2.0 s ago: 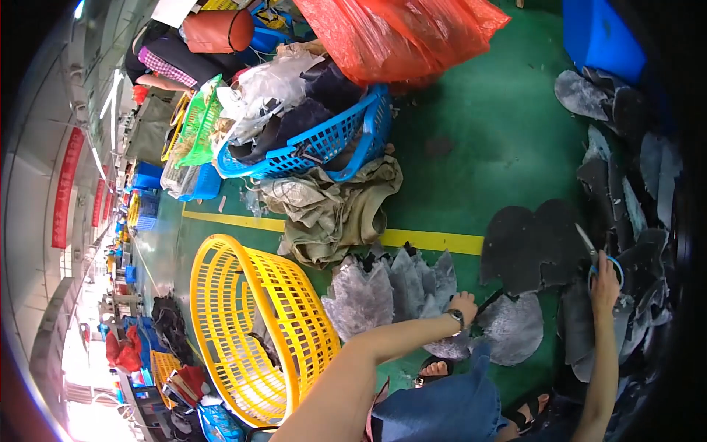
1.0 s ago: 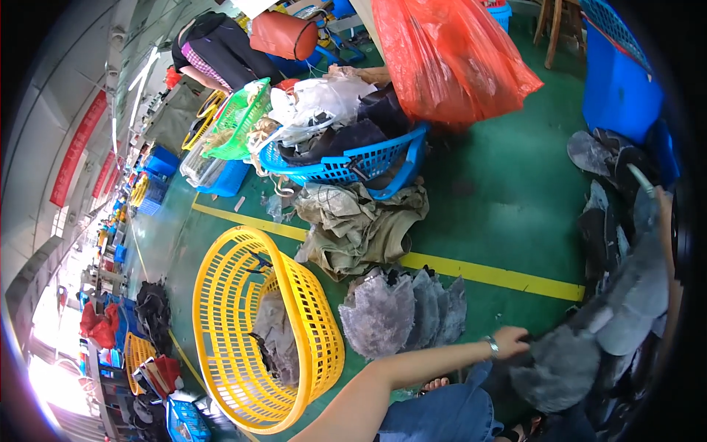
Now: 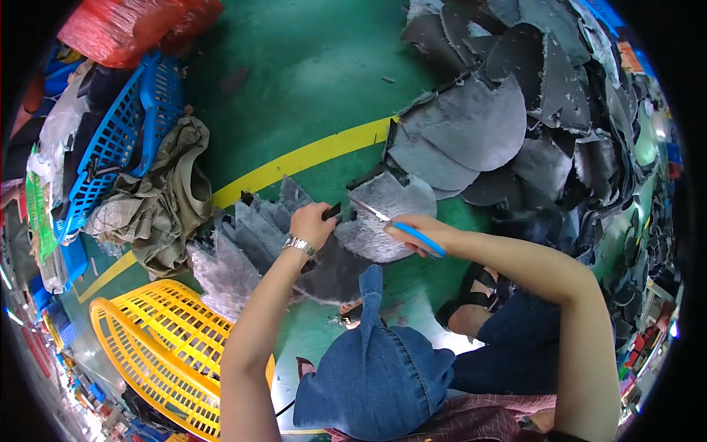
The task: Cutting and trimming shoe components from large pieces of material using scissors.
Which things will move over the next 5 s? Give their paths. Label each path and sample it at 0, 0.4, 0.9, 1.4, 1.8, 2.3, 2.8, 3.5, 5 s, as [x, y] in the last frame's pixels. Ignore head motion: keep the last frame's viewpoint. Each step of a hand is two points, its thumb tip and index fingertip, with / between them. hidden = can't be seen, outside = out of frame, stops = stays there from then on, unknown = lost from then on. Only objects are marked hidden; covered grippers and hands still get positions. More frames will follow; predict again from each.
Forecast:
blue-handled scissors: [399, 227] [426, 200] [408, 178] [411, 171] [432, 152] [424, 158] [449, 170] [466, 117] hidden
bunch of grey furry shoe linings: [365, 238] [365, 252] [405, 272] [350, 201] [407, 255] [398, 196] [409, 198] [243, 314] [213, 289]
left hand: [334, 221]/[329, 212] [381, 262]/[378, 257] [435, 316]/[434, 303] [353, 158]/[355, 148] [390, 241]/[407, 216] [381, 154]/[378, 150] [396, 151]/[389, 145] [209, 274]/[209, 253] [261, 196]/[232, 173]
right hand: [390, 231]/[395, 240] [415, 204]/[425, 193] [400, 182]/[412, 172] [405, 172]/[406, 175] [424, 151]/[427, 167] [422, 164]/[418, 164] [444, 171]/[446, 174] [474, 132]/[472, 106] unknown

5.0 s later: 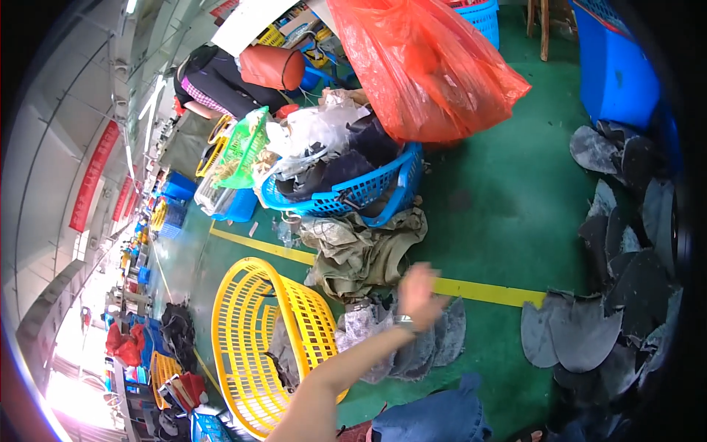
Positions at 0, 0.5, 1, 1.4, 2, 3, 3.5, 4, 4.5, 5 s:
blue-handled scissors: hidden hidden [641, 334] [504, 383] [506, 381] [503, 373] [506, 369] [524, 405] [537, 371] [517, 401]
bunch of smooth grey shoe linings: [571, 331] [572, 336] [485, 358] [479, 362] [484, 360] [482, 358] [485, 358] [493, 370] [516, 381] [494, 385]
bunch of black-backed shoe linings: hidden [634, 285] [571, 319] [562, 327] stops
left hand: [443, 299]/[439, 275] [571, 330]/[585, 298] [480, 330]/[477, 323] [480, 336]/[479, 328] [476, 331]/[485, 327] [472, 325]/[480, 322] [480, 321]/[487, 322] [489, 370]/[493, 362] [510, 358]/[519, 356] [489, 369]/[496, 367]

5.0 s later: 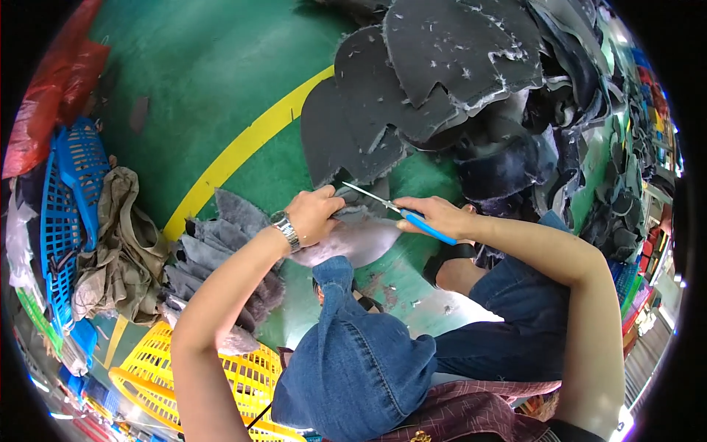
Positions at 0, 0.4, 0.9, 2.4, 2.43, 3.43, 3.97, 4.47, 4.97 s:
blue-handled scissors: [404, 214] [413, 218] [472, 209] [485, 161] [484, 158] [517, 154] [582, 119] [602, 99] [636, 122]
bunch of smooth grey shoe linings: [353, 232] [356, 232] [288, 168] [223, 253] [223, 253] [223, 253] hidden hidden hidden
bunch of black-backed shoe linings: [353, 113] [353, 113] [353, 113] [381, 45] [393, 48] [355, 138] [208, 258] stops
chain of black-backed fur pieces: hidden hidden hidden hidden hidden hidden hidden [446, 56] [563, 54]
left hand: [330, 217]/[336, 207] [331, 226]/[335, 214] [275, 200]/[272, 187] [404, 110]/[391, 89] [425, 115]/[412, 94] [326, 146]/[308, 97] [132, 264]/[100, 247] [485, 82]/[488, 53] [218, 73]/[223, 73]
right hand: [400, 226]/[397, 205] [412, 233]/[408, 213] [461, 218]/[463, 210] [480, 161]/[469, 163] [480, 159]/[468, 160] [511, 157]/[497, 150] [571, 126]/[585, 115] [603, 105]/[612, 99] [634, 123]/[647, 115]

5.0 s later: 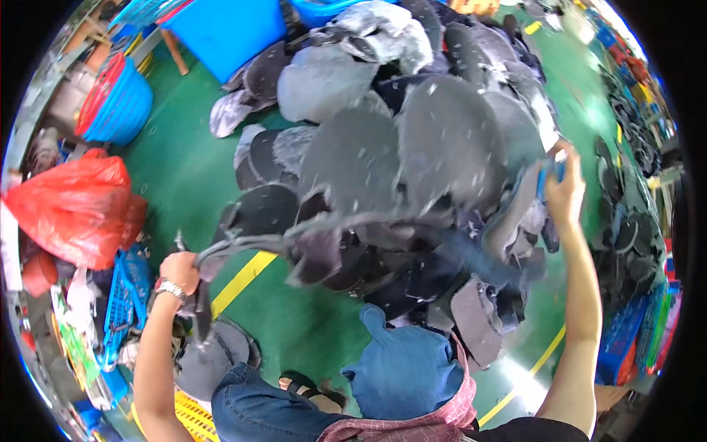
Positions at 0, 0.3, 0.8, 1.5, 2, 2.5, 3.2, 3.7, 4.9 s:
blue-handled scissors: [550, 164] [377, 244] [553, 22] [327, 310] [311, 307] [320, 314] [311, 323] [336, 293] [335, 303]
bunch of grey and black fur pieces: [260, 238] [220, 307] [335, 280] [286, 302] [276, 312] [263, 334] [259, 340] [280, 311] [282, 363]
chain of black-backed fur pieces: [414, 166] [343, 233] [453, 125] [305, 136] stops
left hand: [191, 269]/[195, 266] [157, 301]/[160, 301] [279, 312]/[280, 302] [277, 299]/[277, 302] [277, 295]/[278, 300] [275, 310]/[273, 310] [269, 329]/[268, 330] [284, 290]/[286, 288] [292, 361]/[307, 342]
right hand: [550, 166]/[560, 142] [385, 249]/[377, 227] [553, 32]/[537, 8] [320, 319]/[325, 312] [303, 315]/[311, 305] [312, 321]/[319, 309] [306, 333]/[310, 319] [330, 296]/[333, 296] [331, 322]/[326, 302]

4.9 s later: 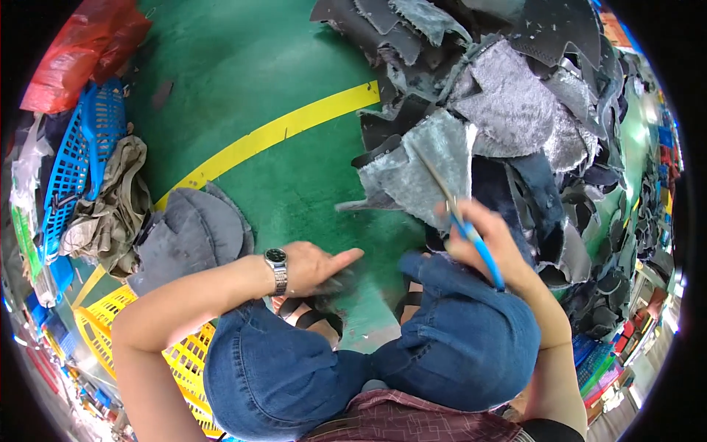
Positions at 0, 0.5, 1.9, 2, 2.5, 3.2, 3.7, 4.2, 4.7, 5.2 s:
blue-handled scissors: [460, 221] [447, 193] [380, 218] [379, 221] [398, 190] [418, 186] [408, 159] [378, 183] [427, 154] [387, 188]
bunch of grey and black fur pieces: [326, 285] [397, 210] [296, 201] [291, 203] [280, 231] [166, 281] [151, 238] stops
bunch of purple-grey fur pieces: [503, 102] [503, 102] [375, 172] [372, 173] [349, 160] [349, 160] [349, 160] [334, 204] [373, 160] [319, 207]
left hand: [320, 275]/[350, 253] [385, 185]/[387, 173] [299, 218]/[310, 202] [298, 218]/[309, 202] [293, 241]/[298, 226] [190, 274]/[163, 248] [313, 124]/[317, 79] [327, 167]/[324, 165] [377, 123]/[379, 114] [321, 177]/[325, 163]
right hand: [447, 246]/[437, 213] [453, 211]/[452, 186] [378, 222]/[365, 227] [380, 222]/[366, 228] [388, 189]/[385, 198] [411, 197]/[416, 176] [398, 164]/[410, 150] [371, 193]/[371, 177] [420, 160]/[420, 152] [387, 192]/[370, 191]

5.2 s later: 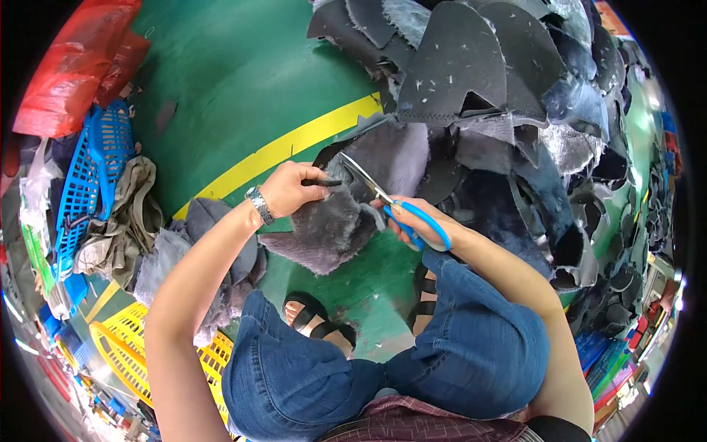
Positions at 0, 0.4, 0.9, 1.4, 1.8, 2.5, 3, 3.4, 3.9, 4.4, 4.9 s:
blue-handled scissors: [391, 203] [392, 206] [397, 192] [393, 213] [382, 211] [374, 216] [399, 212] [429, 209] [406, 209] [454, 222] [438, 215]
bunch of purple-grey fur pieces: [326, 227] [324, 226] [312, 230] [303, 240] [303, 242] [307, 257] [192, 302] [180, 293] [180, 293] [180, 293] hidden
single purple-grey fur piece: [395, 155] [395, 155] [395, 155] [395, 155] [395, 155] [395, 155] [395, 155] [395, 155] [378, 206] [262, 189] [226, 244]
chain of black-backed fur pieces: [481, 69] [481, 69] [481, 69] [481, 69] [481, 69] [481, 69] [481, 69] [481, 69] [481, 69] [481, 69] [444, 115]
left hand: [326, 195]/[330, 181] [316, 191]/[326, 172] [308, 197]/[317, 189] [291, 213]/[301, 205] [292, 222]/[304, 216] [303, 232]/[304, 220] [153, 310]/[133, 278] [205, 263]/[182, 233] [364, 190]/[355, 184] [268, 164]/[264, 160] [375, 141]/[368, 131]
right hand: [392, 208]/[376, 207] [392, 202]/[373, 212] [395, 199]/[384, 199] [391, 216]/[381, 224] [377, 221]/[377, 228] [366, 230]/[366, 224] [392, 227]/[395, 206] [421, 226]/[432, 202] [410, 218]/[390, 204] [443, 232]/[442, 219] [432, 224]/[424, 208]

